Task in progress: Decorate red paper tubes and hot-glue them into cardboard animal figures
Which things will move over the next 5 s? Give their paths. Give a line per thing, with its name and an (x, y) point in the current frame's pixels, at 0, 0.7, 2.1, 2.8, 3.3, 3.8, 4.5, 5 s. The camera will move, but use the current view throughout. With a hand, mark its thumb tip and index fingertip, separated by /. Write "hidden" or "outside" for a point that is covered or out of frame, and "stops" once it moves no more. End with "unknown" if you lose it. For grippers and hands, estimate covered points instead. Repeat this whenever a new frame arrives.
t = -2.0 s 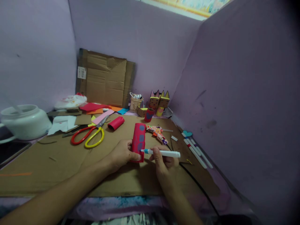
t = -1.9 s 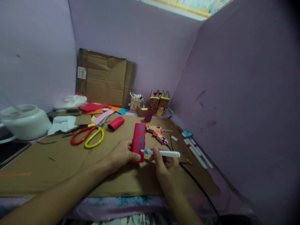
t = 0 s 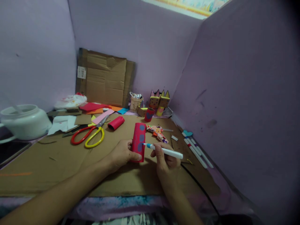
white marker with blue tip: (163, 150) (162, 152) (163, 151) (163, 151) (164, 151) (162, 152) (161, 151) (169, 147)
right hand: (157, 145)/(153, 149) (155, 147)/(152, 154) (158, 145)/(153, 150) (157, 145)/(154, 149) (157, 146)/(153, 153) (156, 146)/(152, 152) (155, 146)/(151, 151) (163, 143)/(161, 137)

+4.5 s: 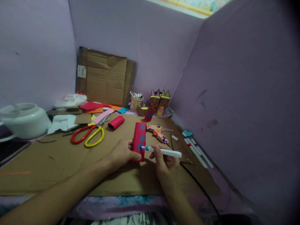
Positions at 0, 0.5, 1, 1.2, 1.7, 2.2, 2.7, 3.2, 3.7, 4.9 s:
white marker with blue tip: (162, 151) (170, 147) (156, 145) (157, 145) (174, 150) (161, 133) (160, 136) (160, 136) (176, 133) (169, 130)
left hand: (143, 158)/(143, 149) (144, 157)/(142, 149) (149, 151)/(149, 143) (147, 154)/(149, 142) (143, 156)/(142, 146) (143, 155)/(141, 145) (137, 151)/(137, 143) (135, 150)/(138, 142) (138, 151)/(137, 139) (140, 152)/(139, 143)
right hand: (155, 146)/(151, 151) (164, 142)/(162, 137) (147, 150)/(151, 137) (149, 148)/(153, 137) (166, 146)/(163, 142) (152, 131)/(154, 126) (148, 135)/(154, 130) (150, 135)/(155, 129) (162, 128)/(171, 126) (161, 125)/(165, 125)

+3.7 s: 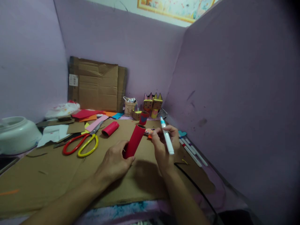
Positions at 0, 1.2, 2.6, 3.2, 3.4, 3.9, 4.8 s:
white marker with blue tip: (167, 136) (161, 133) (169, 130) (164, 159) (161, 159) (157, 157) (154, 158)
left hand: (133, 156)/(132, 144) (135, 158)/(134, 148) (138, 158)/(134, 153) (139, 162)/(137, 152) stops
right hand: (154, 131)/(163, 129) (153, 128)/(157, 128) (160, 124)/(165, 126) (156, 152)/(150, 151) (151, 153)/(149, 156) (147, 152)/(146, 156) (143, 154)/(141, 153)

